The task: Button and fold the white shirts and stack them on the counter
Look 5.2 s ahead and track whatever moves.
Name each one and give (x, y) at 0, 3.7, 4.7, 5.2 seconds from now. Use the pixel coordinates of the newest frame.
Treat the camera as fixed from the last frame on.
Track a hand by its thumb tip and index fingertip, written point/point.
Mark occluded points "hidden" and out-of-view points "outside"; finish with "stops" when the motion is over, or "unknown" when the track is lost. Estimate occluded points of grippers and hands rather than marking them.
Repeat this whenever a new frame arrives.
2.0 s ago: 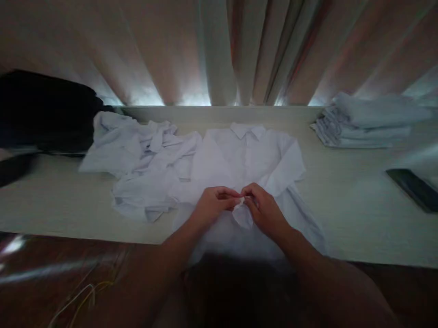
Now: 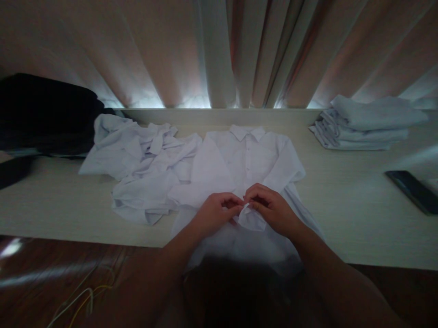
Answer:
white long-sleeved button-up shirt: (248, 206) (265, 198) hidden hidden
left hand: (245, 208)/(245, 209) (252, 165)/(253, 155) (175, 187)/(173, 179) (174, 174)/(175, 179)
right hand: (248, 203)/(246, 206) outside/(421, 183) unknown

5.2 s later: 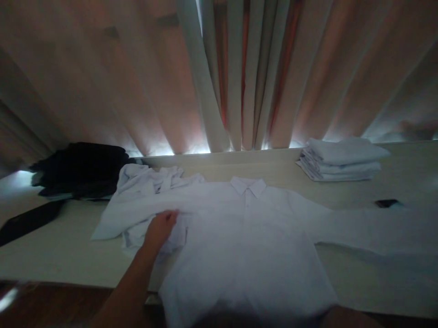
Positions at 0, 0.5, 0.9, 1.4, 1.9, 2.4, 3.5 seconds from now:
white long-sleeved button-up shirt: hidden (244, 244) (237, 248) (242, 253) (255, 250) (265, 247) (262, 246)
left hand: (177, 212)/(179, 217) (213, 221)/(211, 206) (196, 210)/(197, 202) (204, 201)/(201, 193) (262, 194)/(261, 190) (304, 198)/(299, 199) (302, 197)/(300, 196)

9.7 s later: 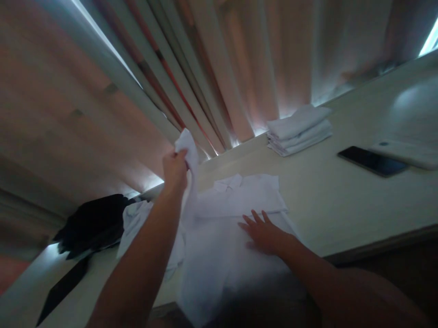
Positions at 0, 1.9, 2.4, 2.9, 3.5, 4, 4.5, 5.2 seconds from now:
white long-sleeved button-up shirt: (234, 239) (235, 238) (235, 238) (236, 239) (233, 242) (242, 219) (240, 222) (237, 229)
left hand: (185, 149)/(188, 153) (187, 232)/(185, 236) (189, 207)/(188, 209) (189, 211)/(186, 210) (185, 229)/(185, 230) (202, 199)/(199, 198) unknown
right hand: (247, 246)/(239, 224) (269, 196)/(273, 201) (274, 199)/(278, 207) (274, 204)/(280, 211) (259, 228)/(257, 210) (259, 191)/(257, 179) (259, 189)/(256, 177) (269, 267)/(269, 269)

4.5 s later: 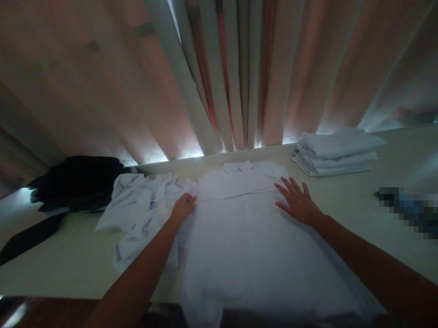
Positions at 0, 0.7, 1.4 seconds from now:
white long-sleeved button-up shirt: (245, 231) (249, 243) (254, 265)
right hand: (278, 203)/(277, 188) (280, 302)/(277, 303) (295, 302)/(284, 291)

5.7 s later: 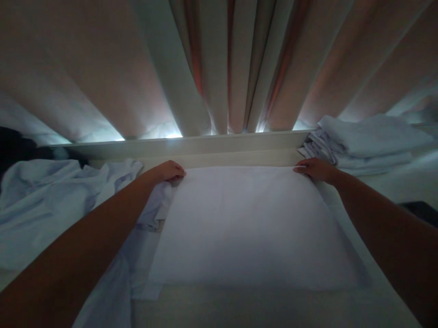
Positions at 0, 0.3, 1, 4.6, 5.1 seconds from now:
white long-sleeved button-up shirt: (246, 223) (246, 221) (232, 225) outside outside
left hand: (189, 176)/(182, 178) (183, 177)/(178, 178) (200, 207)/(200, 189) outside (338, 193)/(326, 203)
right hand: (295, 168)/(297, 172) (291, 162)/(292, 164) (254, 208)/(259, 188) outside outside/(403, 313)

